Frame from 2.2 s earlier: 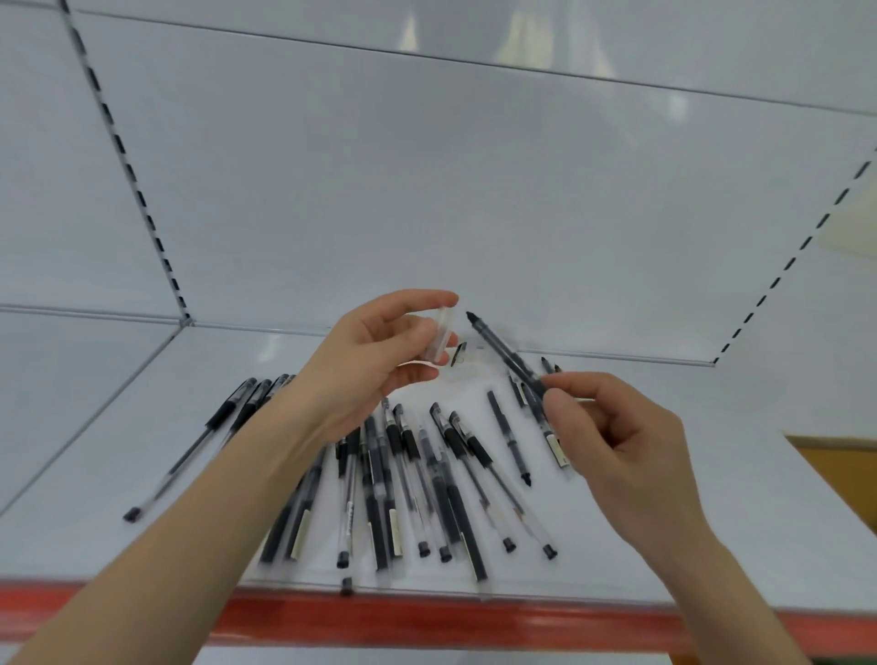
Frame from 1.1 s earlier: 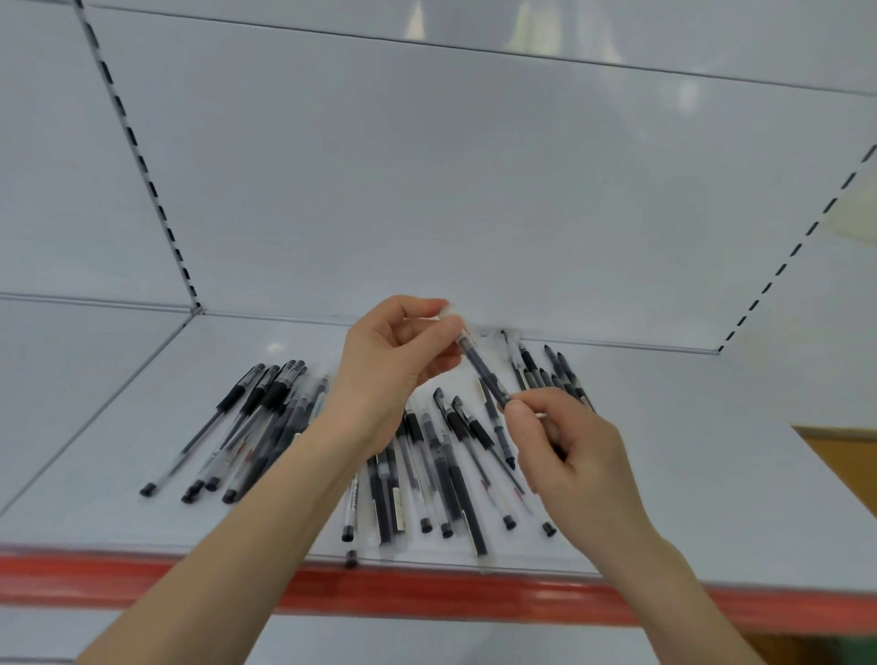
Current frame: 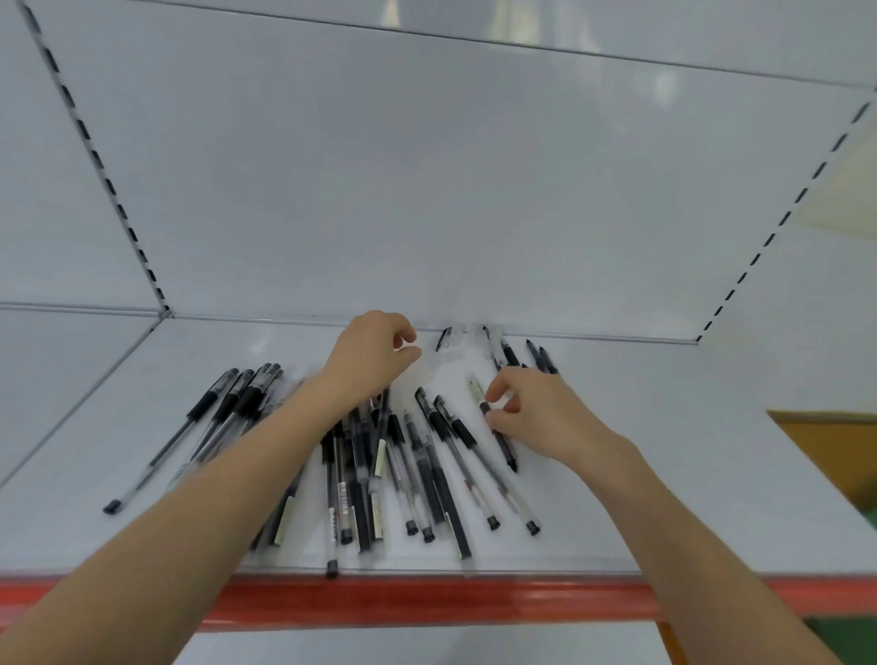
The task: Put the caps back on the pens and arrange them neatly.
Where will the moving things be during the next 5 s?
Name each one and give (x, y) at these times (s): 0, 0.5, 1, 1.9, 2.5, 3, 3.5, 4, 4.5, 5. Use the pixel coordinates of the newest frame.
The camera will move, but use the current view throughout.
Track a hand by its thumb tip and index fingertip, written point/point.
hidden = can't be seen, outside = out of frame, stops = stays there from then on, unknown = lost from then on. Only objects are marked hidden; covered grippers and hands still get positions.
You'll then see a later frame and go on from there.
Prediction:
black gel pen: (493, 424) (535, 389) (507, 386) (483, 388) (492, 397) (501, 445) (510, 469) stops
black gel pen: hidden hidden hidden hidden hidden (526, 396) (524, 407) (573, 420) (564, 421) (522, 380)
clear pen cap: hidden hidden (435, 310) (433, 323) (460, 343) (474, 416) (465, 417) hidden hidden hidden
left hand: (415, 341)/(412, 333) (441, 347)/(443, 345) (432, 301)/(439, 279) (420, 309)/(435, 307) (457, 331)/(451, 329) (425, 353)/(432, 355) (424, 343)/(430, 349) (526, 333)/(500, 333) (485, 339)/(484, 342) (487, 284)/(482, 276)
right hand: (486, 407)/(484, 392) (536, 375)/(510, 358) (493, 387)/(495, 420) (477, 395)/(472, 417) (494, 407)/(488, 446) (496, 441)/(509, 457) (518, 397)/(538, 402) (562, 408)/(572, 422) (559, 412)/(565, 424) (522, 387)/(525, 410)

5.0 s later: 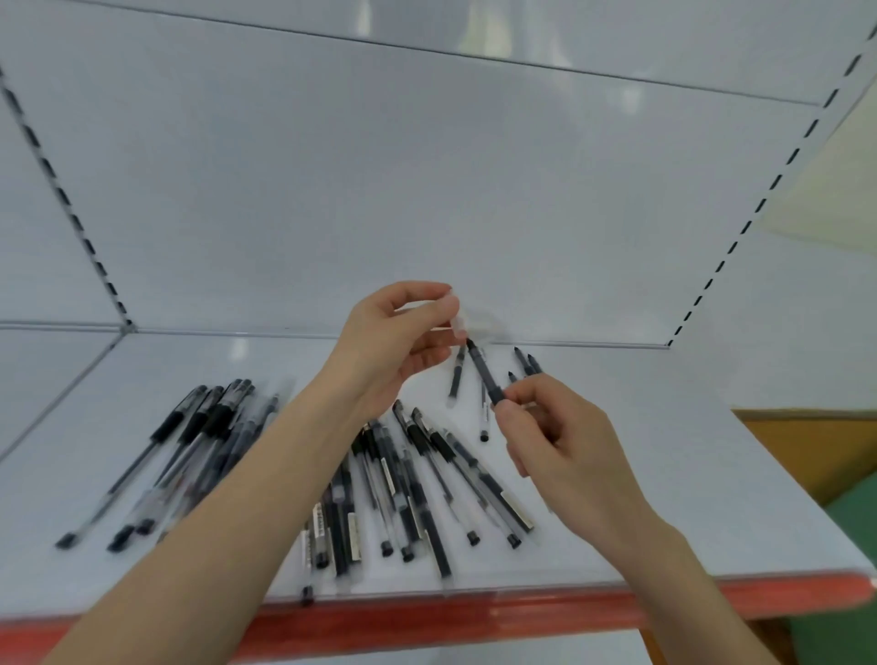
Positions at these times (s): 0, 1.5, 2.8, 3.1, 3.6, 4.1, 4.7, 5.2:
black gel pen: (496, 395) (495, 470) stops
clear pen with black grip: (485, 404) (503, 378) (481, 410) (455, 418) (482, 413) (504, 452) (504, 461) (504, 461)
black gel pen: (456, 373) (456, 373) (456, 373) (456, 373) (456, 373) (456, 373) (479, 364) (561, 375)
clear pen cap: (456, 321) (449, 423) hidden hidden hidden hidden hidden hidden
clear pen cap with black clip: (419, 349) (419, 349) (405, 315) (406, 333) (448, 344) (458, 410) stops
left hand: (459, 297)/(455, 288) (397, 350)/(403, 356) (409, 301)/(413, 287) (399, 300)/(401, 296) (445, 323)/(444, 319) (414, 363)/(421, 363) (393, 345)/(395, 344) (414, 339)/(413, 327)
right hand: (496, 401)/(500, 425) (506, 393)/(511, 407) (487, 422)/(494, 451) (464, 423)/(471, 457) (484, 423)/(492, 459) (506, 445)/(516, 468) (485, 384)/(497, 398) (549, 398)/(547, 405)

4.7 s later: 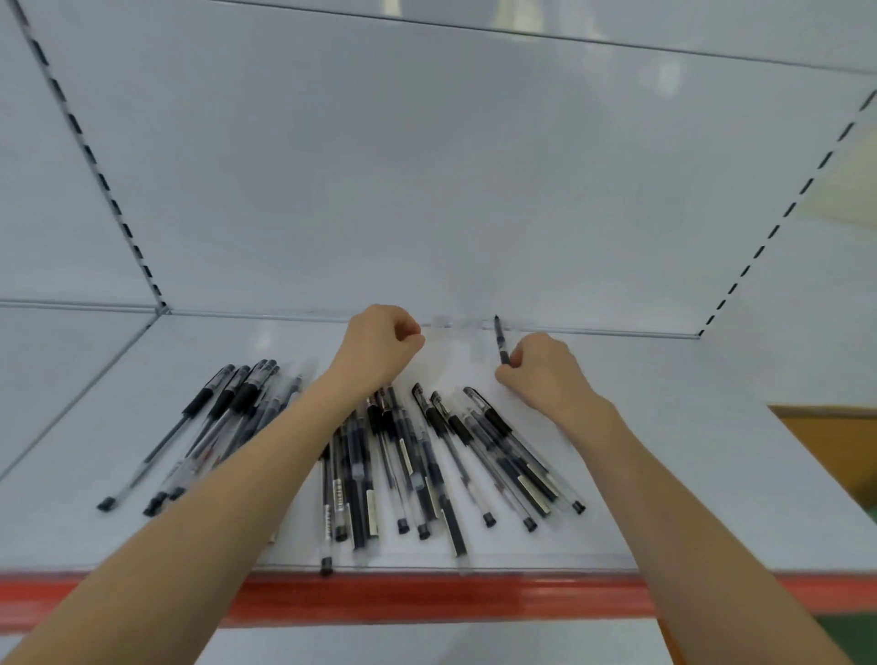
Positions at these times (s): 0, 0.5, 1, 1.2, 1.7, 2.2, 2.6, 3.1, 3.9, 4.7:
black gel pen: (502, 347) (589, 357) (527, 342) (476, 358) (474, 361) (521, 403) (542, 453) stops
clear pen cap: hidden hidden (427, 285) (405, 289) (432, 295) (480, 357) hidden hidden hidden hidden
clear pen cap: hidden hidden hidden hidden hidden hidden hidden hidden (453, 314) (493, 333)
left hand: (416, 329)/(418, 328) (437, 324)/(436, 312) (432, 297)/(444, 256) (404, 276)/(405, 262) (423, 287)/(423, 279) (460, 329)/(468, 325) (461, 334)/(458, 336) (475, 343)/(471, 333) (462, 319)/(475, 295) (483, 314)/(494, 301)
right hand: (507, 370)/(519, 384) (572, 384)/(570, 391) (527, 367)/(527, 391) (492, 381)/(486, 403) (485, 388)/(485, 420) (533, 413)/(537, 449) (557, 399)/(559, 413) (562, 394)/(562, 408) (548, 392)/(544, 407) (542, 406)/(543, 438)

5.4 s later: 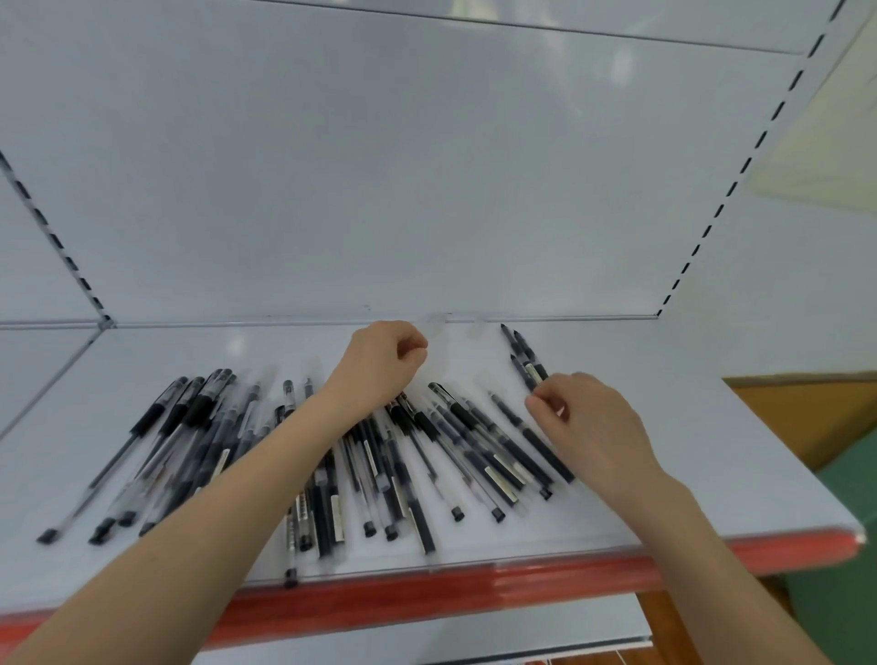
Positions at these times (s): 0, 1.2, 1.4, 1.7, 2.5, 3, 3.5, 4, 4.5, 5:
black gel pen: (525, 374) (564, 373) (575, 376) (582, 343) (457, 365) (442, 373) (520, 420) (536, 427) stops
black gel pen: hidden (523, 350) (523, 350) (523, 350) (523, 350) (523, 350) (523, 350) (520, 351) (524, 375) (512, 339)
clear pen cap: hidden hidden hidden (494, 291) (411, 297) (426, 324) (492, 384) (493, 385) hidden hidden
left hand: (417, 340)/(425, 335) (484, 318)/(466, 317) (473, 312)/(470, 316) (482, 276)/(492, 280) (391, 277)/(419, 279) (415, 301)/(424, 292) (413, 345)/(420, 344) (412, 322)/(405, 324) (434, 329)/(429, 327) (421, 257)/(418, 246)
right hand: (529, 386)/(530, 395) (564, 387)/(560, 393) (572, 388)/(569, 396) (577, 356)/(570, 364) (478, 379)/(477, 399) (464, 387)/(469, 421) (517, 417)/(528, 444) (521, 359)/(532, 365) (542, 378)/(549, 394) (508, 360)/(506, 361)

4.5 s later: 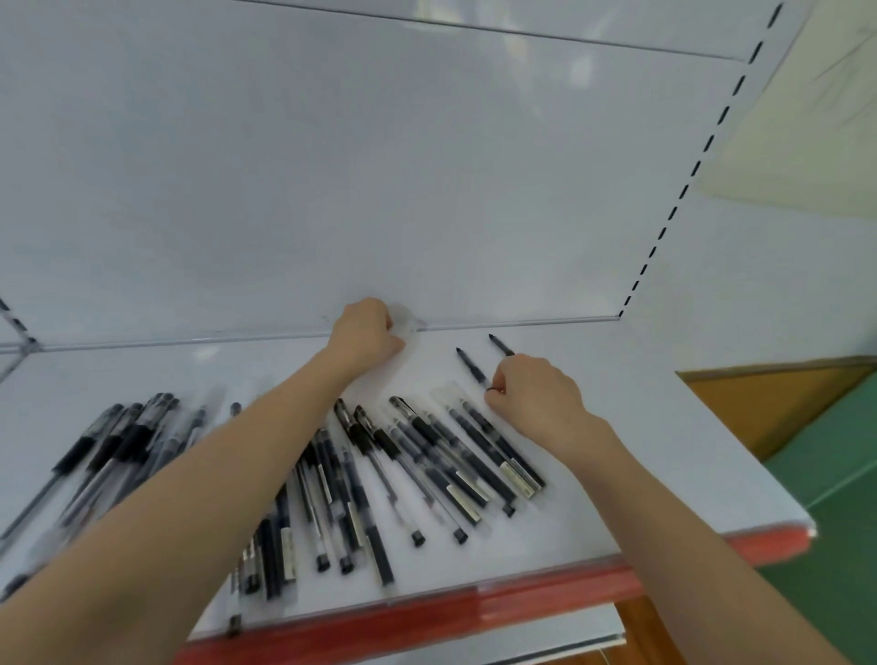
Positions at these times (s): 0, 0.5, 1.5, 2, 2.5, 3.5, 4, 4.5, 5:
black gel pen: (486, 385) (462, 357) (450, 382) (527, 453) (527, 453) (527, 453) (527, 453) hidden hidden
black gel pen: (503, 347) (503, 347) (503, 347) (503, 347) (510, 355) hidden hidden hidden (310, 429)
clear pen cap: hidden (372, 289) (420, 331) (480, 400) (480, 400) hidden hidden hidden hidden
clear pen cap: hidden hidden hidden hidden hidden (378, 316) (370, 313) (361, 311) (382, 326)
left hand: (395, 338)/(389, 338) (371, 268)/(367, 257) (409, 322)/(411, 319) (394, 334)/(386, 327) (420, 332)/(417, 328) (373, 315)/(387, 291) (398, 340)/(394, 318) (356, 284)/(355, 289) (375, 294)/(379, 291)
right hand: (505, 386)/(512, 402) (462, 376)/(460, 377) (460, 403)/(454, 422) (533, 398)/(532, 408) (520, 358)/(517, 365) (477, 396)/(456, 400) (455, 384)/(448, 405) (430, 431)/(421, 431) (424, 412)/(423, 437)

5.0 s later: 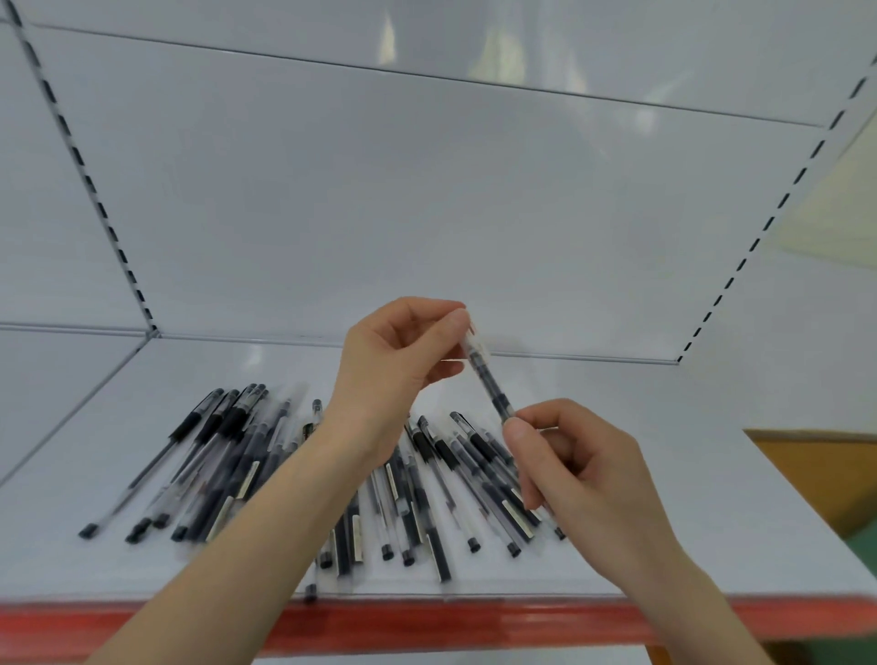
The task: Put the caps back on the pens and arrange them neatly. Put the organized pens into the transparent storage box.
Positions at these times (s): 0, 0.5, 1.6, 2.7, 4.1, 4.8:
black gel pen: (497, 395) (501, 399) (500, 460) (502, 406) hidden outside
clear pen cap: (471, 343) (477, 348) hidden (499, 346) hidden outside
bunch of black pens: (347, 525) (347, 525) (368, 481) (358, 421) hidden hidden
left hand: (465, 315)/(470, 313) (471, 326)/(477, 317) (415, 448)/(348, 434) (389, 383)/(381, 391) unknown
right hand: (503, 422)/(502, 444) (505, 416)/(511, 450) (481, 447)/(498, 437) (492, 391)/(488, 395) unknown

